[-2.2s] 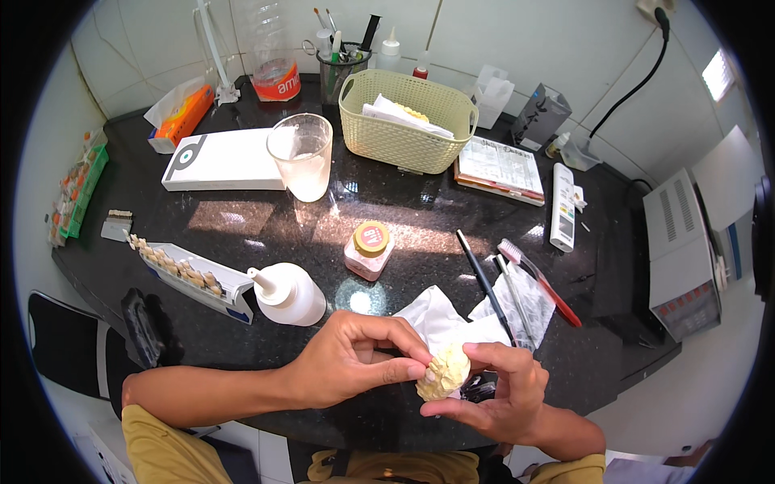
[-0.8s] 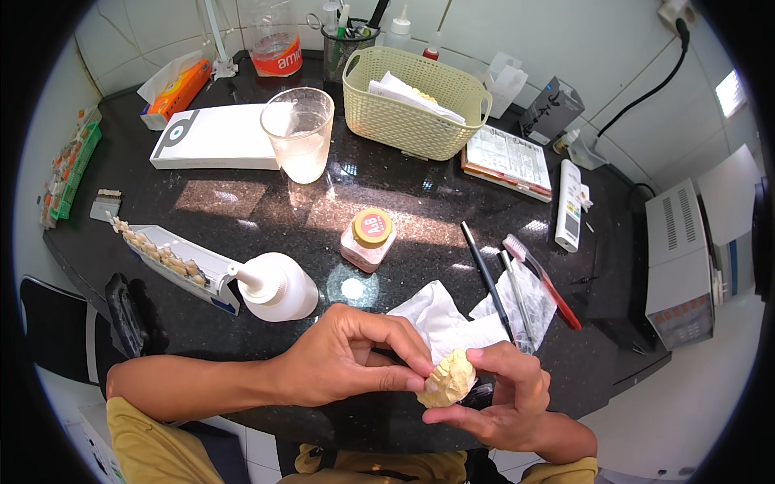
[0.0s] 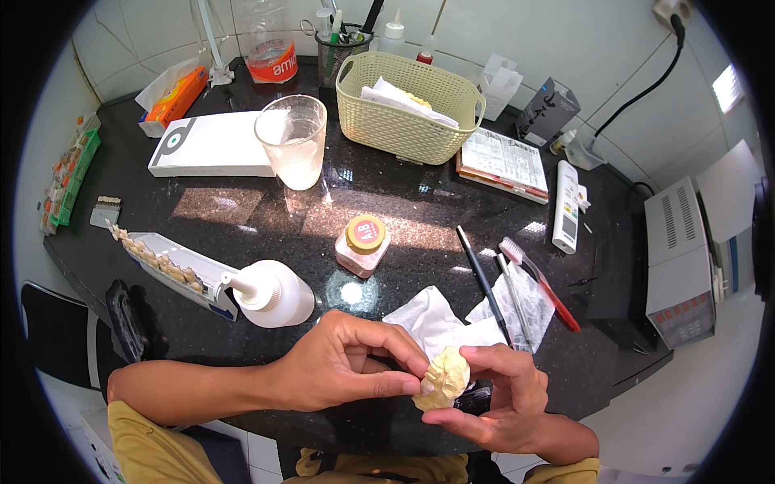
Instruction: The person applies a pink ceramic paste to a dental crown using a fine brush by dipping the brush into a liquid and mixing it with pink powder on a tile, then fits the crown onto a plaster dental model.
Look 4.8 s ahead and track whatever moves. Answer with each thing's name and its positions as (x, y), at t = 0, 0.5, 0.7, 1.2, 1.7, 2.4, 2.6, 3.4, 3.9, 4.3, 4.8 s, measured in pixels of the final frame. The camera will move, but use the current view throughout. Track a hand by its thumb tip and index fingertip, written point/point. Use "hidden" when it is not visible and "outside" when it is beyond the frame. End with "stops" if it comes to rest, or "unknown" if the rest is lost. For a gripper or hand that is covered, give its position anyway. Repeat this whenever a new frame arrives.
yellow plaster dental model: (443, 379) (444, 378) (446, 383) (445, 381) (445, 380) (457, 373) (494, 325) (464, 320) stops
small dental crown: (426, 385) (426, 386) (427, 385) (427, 382) (426, 381) (422, 373) (416, 367) (420, 365) (428, 365) (427, 356) (422, 348)
dark blue fine brush: (484, 284) (484, 284) (484, 284) (484, 284) (484, 284) (484, 284) (484, 284) (485, 281) (625, 237) (351, 58) (638, 275)
left hand: (409, 388)/(425, 371) (407, 388)/(424, 375) (408, 388)/(427, 376) (411, 385)/(430, 373) (411, 386)/(427, 373) (410, 377)/(424, 366) (407, 372)/(417, 362) (404, 367)/(415, 360) (411, 365)/(426, 352) (412, 359)/(427, 346) (406, 352)/(418, 341)
right hand: (421, 422)/(465, 350) (422, 420)/(461, 349) (418, 423)/(472, 355) (417, 424)/(472, 352) (418, 420)/(470, 350) (431, 408)/(482, 342) (474, 360)/(510, 299) (504, 312)/(507, 294) (584, 229)/(586, 225) (319, 86)/(346, 87) (599, 250)/(609, 240)

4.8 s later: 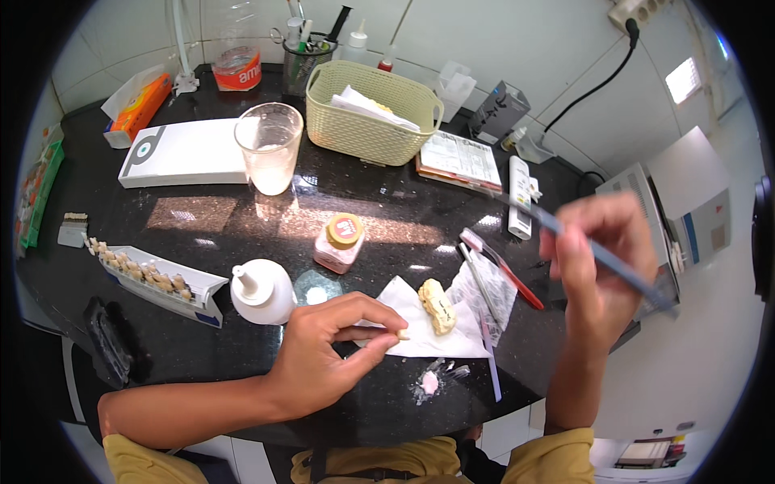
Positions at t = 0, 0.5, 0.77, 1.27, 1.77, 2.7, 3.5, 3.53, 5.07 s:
small dental crown: (402, 334) (393, 334) (396, 336) (395, 340) (394, 341) (395, 346) (407, 373) stops
dark blue fine brush: (587, 246) (517, 345) (528, 393) (494, 421) (493, 419) (495, 419) (489, 429) (487, 431) (469, 423)
left hand: (388, 339)/(398, 327) (379, 342)/(389, 325) (382, 342)/(392, 328) (383, 347)/(393, 331) (382, 347)/(391, 330) (384, 351)/(392, 336) (389, 373)/(404, 361) (390, 374)/(406, 363) (394, 378)/(409, 367)
right hand: (551, 229)/(559, 221) (505, 337)/(509, 328) (513, 389)/(508, 375) (467, 415)/(475, 405) (466, 413)/(475, 406) (465, 414)/(473, 404) (463, 429)/(476, 408) (458, 428)/(474, 408) (436, 420)/(459, 407)

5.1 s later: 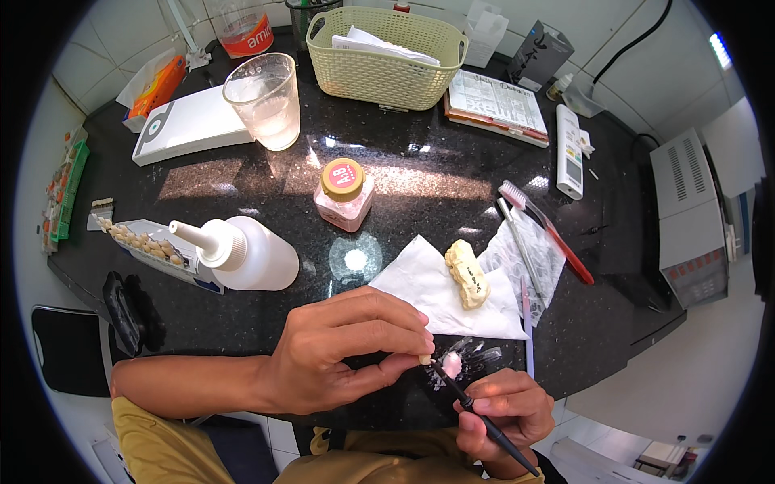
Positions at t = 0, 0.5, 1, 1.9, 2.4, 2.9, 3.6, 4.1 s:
small dental crown: (425, 359) (426, 359) (432, 350) (431, 336) (423, 326) (420, 331) (422, 334) (423, 343)
dark blue fine brush: (487, 423) (489, 423) (602, 320) (664, 205) (581, 360) (518, 422) stops
left hand: (408, 358)/(423, 348) (408, 357)/(424, 347) (416, 355)/(428, 341) (417, 341)/(421, 328) (403, 333)/(418, 319) (397, 332)/(414, 322) (400, 338)/(416, 322) (402, 346)/(418, 334)
right hand: (453, 411)/(481, 400) (454, 412)/(485, 401) (595, 343)/(598, 280) (608, 160)/(615, 180) (569, 345)/(565, 331) (487, 407)/(498, 399) (485, 406)/(498, 399) (497, 417)/(512, 405)

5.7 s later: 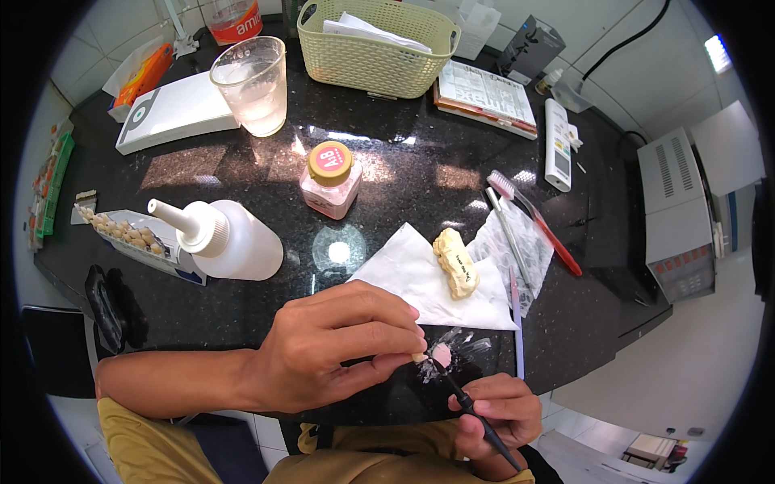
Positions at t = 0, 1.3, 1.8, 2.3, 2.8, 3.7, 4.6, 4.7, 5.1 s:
small dental crown: (419, 357) (417, 350) (405, 325) (413, 332) (413, 330) (414, 327) (414, 329) (414, 329) (415, 346)
dark blue fine brush: (477, 419) (529, 385) (447, 299) (496, 282) (477, 284) (499, 305) (482, 303) (483, 303) (558, 302)
white paper tissue: (427, 284) (427, 284) (413, 263) (434, 251) (400, 261) (423, 277) stops
left hand: (400, 354)/(415, 346) (396, 349)/(412, 337) (389, 329)/(396, 310) (400, 340)/(411, 323) unknown
right hand: (451, 413)/(478, 400) (509, 389)/(525, 371) (419, 322)/(423, 298) (458, 274)/(463, 259) (419, 275)/(429, 239) (449, 312)/(438, 292) (426, 321)/(431, 301) (426, 321)/(430, 304) (537, 262)/(506, 235)

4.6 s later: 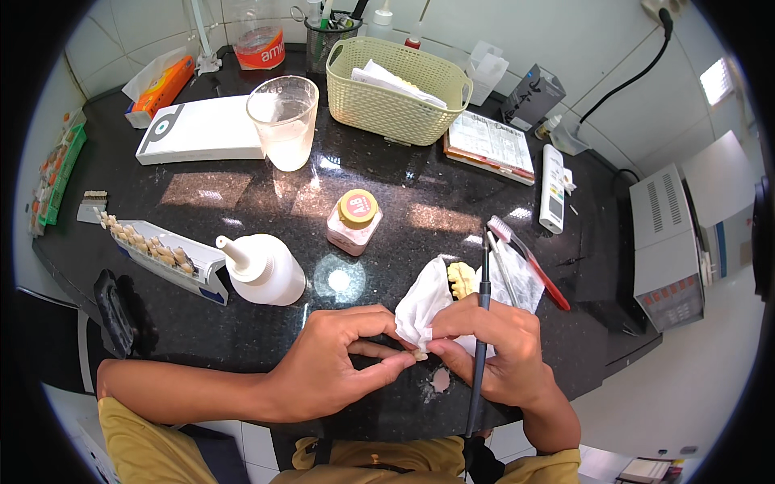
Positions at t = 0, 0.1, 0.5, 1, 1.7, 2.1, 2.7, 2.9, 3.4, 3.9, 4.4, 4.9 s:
small dental crown: (420, 355) (420, 355) (422, 368) (426, 363) (415, 347) (404, 338) (402, 340) (404, 340) (407, 340) (407, 341) (409, 347) (419, 377)
dark blue fine brush: (481, 333) (482, 333) (546, 332) (484, 81) (616, 264) (556, 328) (510, 439) (495, 437) (493, 435) (495, 435) (499, 435) (464, 445)
left hand: (407, 362)/(418, 341) (407, 362)/(418, 341) (407, 372)/(418, 359) (414, 366)/(421, 352) (401, 353)/(412, 337) (390, 343)/(400, 329) (388, 343)/(403, 330) (391, 344)/(406, 331) (393, 345)/(408, 332) (393, 346)/(405, 332) (392, 352)/(406, 340) (401, 372)/(417, 364)
right hand: (432, 347)/(438, 330) (432, 347)/(437, 333) (529, 299)/(504, 276) (425, 79)/(423, 79) (581, 226)/(600, 235) (543, 314)/(549, 309) (488, 434)/(492, 420) (465, 424)/(479, 415) (463, 424)/(477, 414) (466, 424)/(479, 415) (473, 429)/(487, 419) (434, 437)/(464, 430)

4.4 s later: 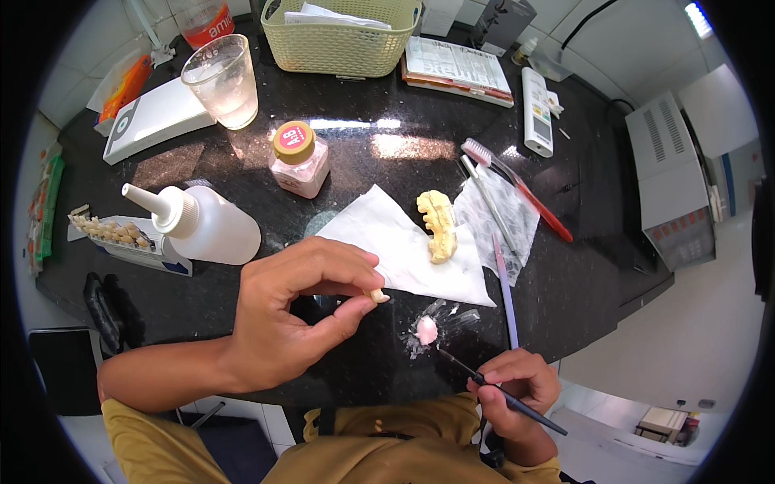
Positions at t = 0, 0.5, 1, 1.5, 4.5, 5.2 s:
small dental crown: (379, 295) (393, 329) stops
dark blue fine brush: (503, 394) (459, 409) (454, 405) stops
left hand: (360, 303)/(372, 286) (375, 326)/(387, 314) (377, 328)/(389, 318) stops
right hand: (473, 388)/(487, 375) (425, 400)/(457, 392) (425, 396)/(455, 389) (424, 396)/(455, 389) (427, 398)/(459, 388) (424, 399)/(454, 391)

